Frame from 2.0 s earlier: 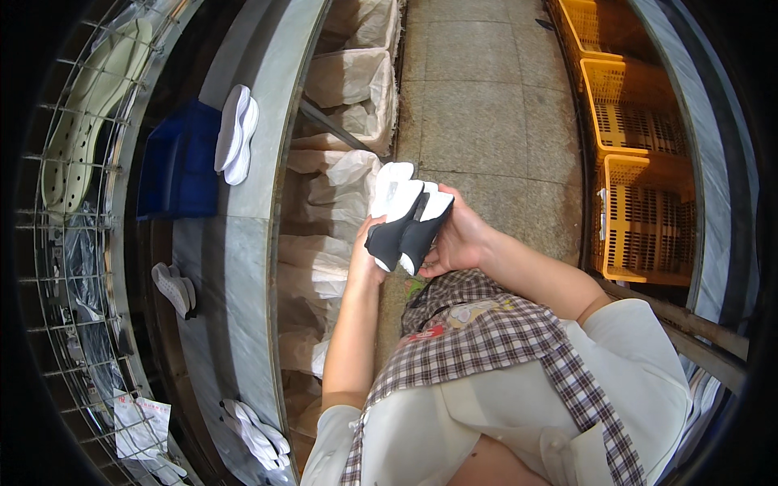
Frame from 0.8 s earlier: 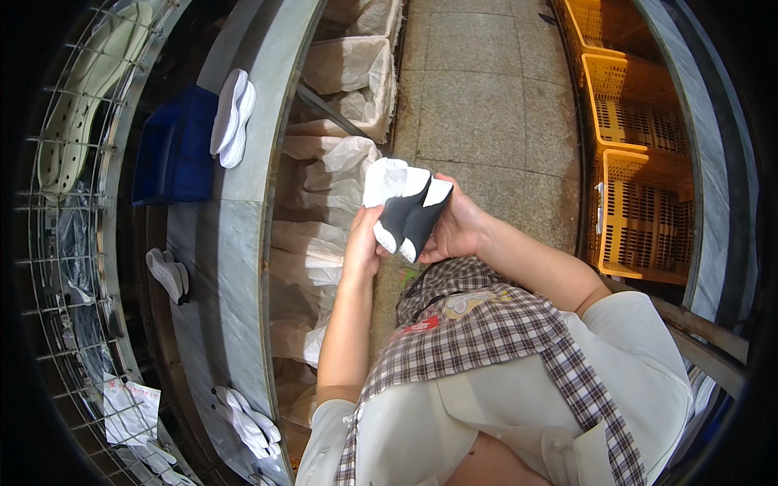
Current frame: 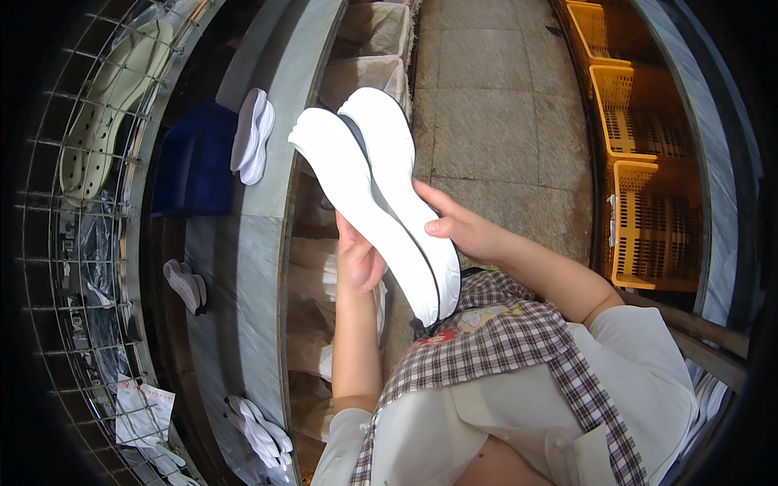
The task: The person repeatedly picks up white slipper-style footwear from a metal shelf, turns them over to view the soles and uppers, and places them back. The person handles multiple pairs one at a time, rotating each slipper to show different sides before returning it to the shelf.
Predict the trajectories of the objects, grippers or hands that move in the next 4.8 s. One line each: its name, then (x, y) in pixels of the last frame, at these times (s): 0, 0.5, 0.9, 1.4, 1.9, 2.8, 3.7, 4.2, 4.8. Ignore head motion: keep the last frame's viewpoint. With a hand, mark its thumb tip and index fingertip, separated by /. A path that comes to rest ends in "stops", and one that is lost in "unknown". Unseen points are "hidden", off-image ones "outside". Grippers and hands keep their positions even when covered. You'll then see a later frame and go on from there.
white shoe sole with black tread: (368, 213) (364, 209) (368, 210) (369, 212) (367, 253) (295, 265) (245, 331) (244, 297) (239, 294)
white shoe sole with black tread: (404, 194) (411, 183) (408, 179) (411, 180) (401, 230) (434, 177) (263, 303) stops
white shoe sole with black tread: (181, 286) (181, 286) (181, 286) (181, 286) (181, 286) (181, 286) (181, 286) (181, 286) (195, 295)
left hand: (378, 227)/(354, 187) (381, 234)/(347, 197) (382, 235)/(358, 206) (382, 235)/(361, 205) (376, 228)/(395, 214) (307, 266)/(327, 228) (266, 302)/(289, 258) (245, 296)/(241, 297) (206, 308)/(200, 309)
right hand: (425, 222)/(407, 188) (425, 260)/(414, 198) (436, 259)/(424, 205) (436, 260)/(430, 208) (436, 215)/(408, 208) (486, 174)/(438, 172) (376, 236)/(365, 255) (361, 271)/(359, 275) (349, 271)/(347, 271)

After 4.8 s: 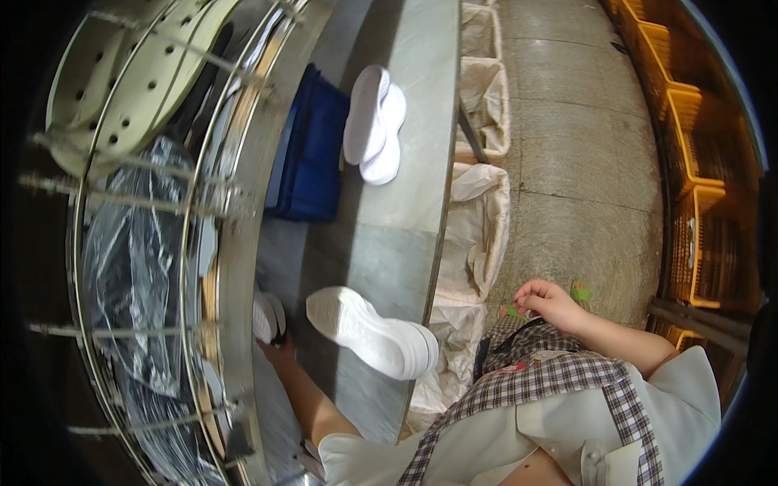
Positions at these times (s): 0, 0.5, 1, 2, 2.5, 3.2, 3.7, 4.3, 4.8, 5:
white shoe sole with black tread: (261, 316) (269, 317) (663, 190) (627, 246) (626, 251) (651, 239) (662, 229) (669, 257) (663, 272) (667, 278)
white shoe sole with black tread: (276, 317) (292, 295) (666, 204) (626, 259) (625, 262) (652, 240) (659, 213) (665, 208) (660, 217) (664, 220)
left hand: (274, 331)/(264, 331) (291, 362)/(292, 336) (615, 293)/(578, 244) (581, 246)/(591, 238) (592, 259)/(590, 236) (599, 245)/(591, 227) (611, 247)/(583, 210) (601, 268)/(596, 241) (598, 271)/(587, 245) (602, 266)/(593, 240)
right hand: (521, 301)/(516, 301) (517, 274)/(507, 255) (656, 184)/(618, 158) (633, 215)/(601, 239) (629, 218)/(597, 244) (651, 210)/(616, 221) (677, 240)/(632, 217) (659, 296)/(640, 240) (651, 299)/(638, 239) (648, 294)/(640, 229)

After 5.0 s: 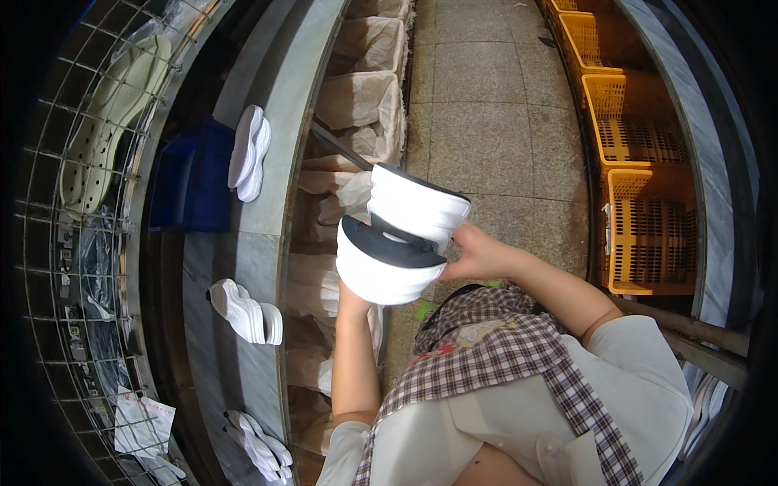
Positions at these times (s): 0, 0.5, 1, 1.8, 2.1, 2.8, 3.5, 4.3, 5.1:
white shoe sole with black tread: (388, 264) (371, 255) (361, 250) (306, 285) (310, 285) (349, 257) (337, 248) (318, 285) (235, 386)
white shoe sole with black tread: (418, 208) (394, 226) (388, 222) (423, 197) (420, 203) (379, 228) (358, 236) (344, 258) (243, 367)
left hand: (382, 256)/(375, 233) (374, 245)/(375, 230) (370, 246)/(363, 229) (300, 268)/(328, 225) (305, 268)/(331, 227) (350, 231)/(368, 201) (362, 245)/(395, 216) (344, 249)/(380, 239) (236, 379)/(242, 374)
right hand: (432, 282)/(418, 220) (433, 234)/(409, 230) (433, 266)/(405, 236) (476, 196)/(427, 206) (473, 201)/(424, 213) (410, 257)/(395, 223) (415, 305)/(391, 259) (467, 246)/(455, 246) (381, 287)/(380, 291)

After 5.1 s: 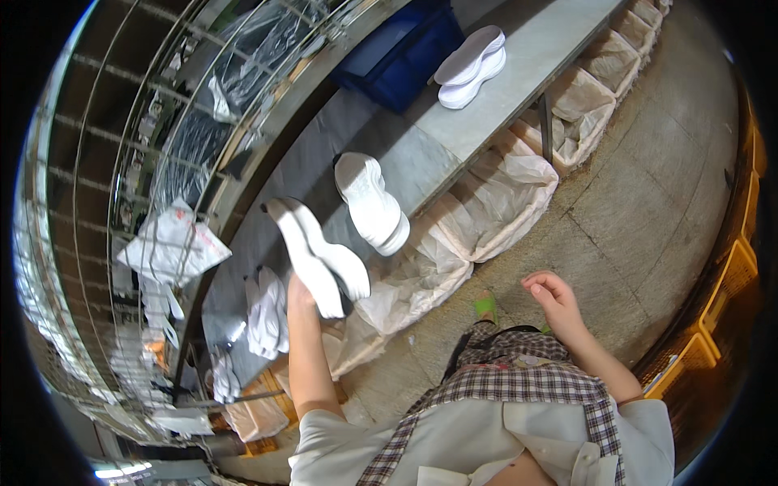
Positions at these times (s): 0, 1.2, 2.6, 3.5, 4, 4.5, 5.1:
white shoe sole with black tread: (303, 260) (416, 179) hidden hidden hidden hidden hidden
left hand: (309, 254)/(320, 254) (543, 276)/(551, 263) (645, 128)/(630, 136) (664, 48)/(655, 46) (676, 26)/(666, 17) outside outside
right hand: (532, 287)/(527, 288) (627, 268)/(625, 267) (698, 134)/(697, 135) (706, 75)/(707, 76) (708, 60)/(708, 62) (698, 46)/(697, 47) (690, 40)/(690, 41)

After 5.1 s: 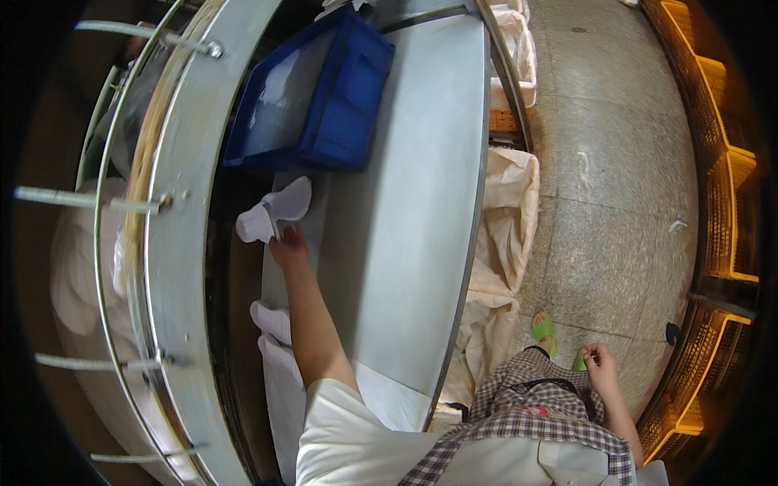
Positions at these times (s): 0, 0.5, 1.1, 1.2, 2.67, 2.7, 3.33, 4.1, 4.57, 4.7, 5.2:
all-white perforated shoe sole: (257, 225) (267, 206) (510, 313) (578, 305) (608, 329) (609, 329) (616, 331) (634, 331) (632, 325) (633, 327) (641, 373)
all-white perforated shoe sole: (288, 200) (290, 198) (543, 309) (607, 310) (631, 314) (632, 314) (636, 314) (659, 307) (665, 288) (664, 291) (676, 335)
left hand: (271, 238)/(278, 229) (282, 217)/(288, 210) (532, 386)/(503, 339) (582, 378)/(556, 335) (598, 316)/(587, 298) (597, 316)/(588, 299) (604, 309)/(605, 289) (634, 329)/(624, 292) (639, 337)/(617, 293) (637, 336)/(612, 293) (621, 317)/(579, 290)
right hand: (587, 357)/(589, 353) (587, 356)/(590, 349) (604, 319)/(596, 296) (651, 296)/(603, 276) (643, 297)/(614, 299) (644, 296)/(615, 299) (655, 288)/(631, 297) (687, 330)/(663, 312) (681, 348)/(663, 315) (674, 374)/(664, 319) (666, 365)/(683, 315)

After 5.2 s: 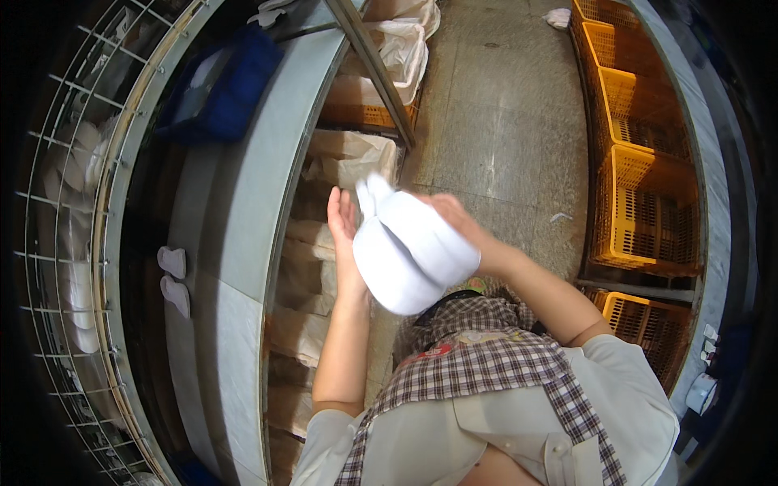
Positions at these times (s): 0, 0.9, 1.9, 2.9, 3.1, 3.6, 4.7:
all-white perforated shoe sole: (387, 261) (369, 246) (285, 259) (249, 210) stops
all-white perforated shoe sole: (425, 233) (389, 218) (311, 234) (262, 169) stops
all-white perforated shoe sole: (175, 295) (175, 295) (175, 295) (175, 295) (175, 295) (181, 301) (183, 247)
all-white perforated shoe sole: (171, 261) (171, 261) (171, 261) (171, 261) (171, 261) (171, 261) (200, 229)
left hand: (360, 211)/(335, 197) (386, 240)/(373, 211) (312, 243)/(326, 223) (254, 222)/(246, 222) (253, 223)/(243, 221) (184, 323)/(188, 322) (204, 295)/(199, 276)
right hand: (422, 262)/(408, 204) (435, 293)/(411, 242) (368, 314)/(352, 246) (286, 150)/(291, 156) (284, 150)/(296, 151) (340, 221)/(344, 228) (366, 261)/(366, 245)

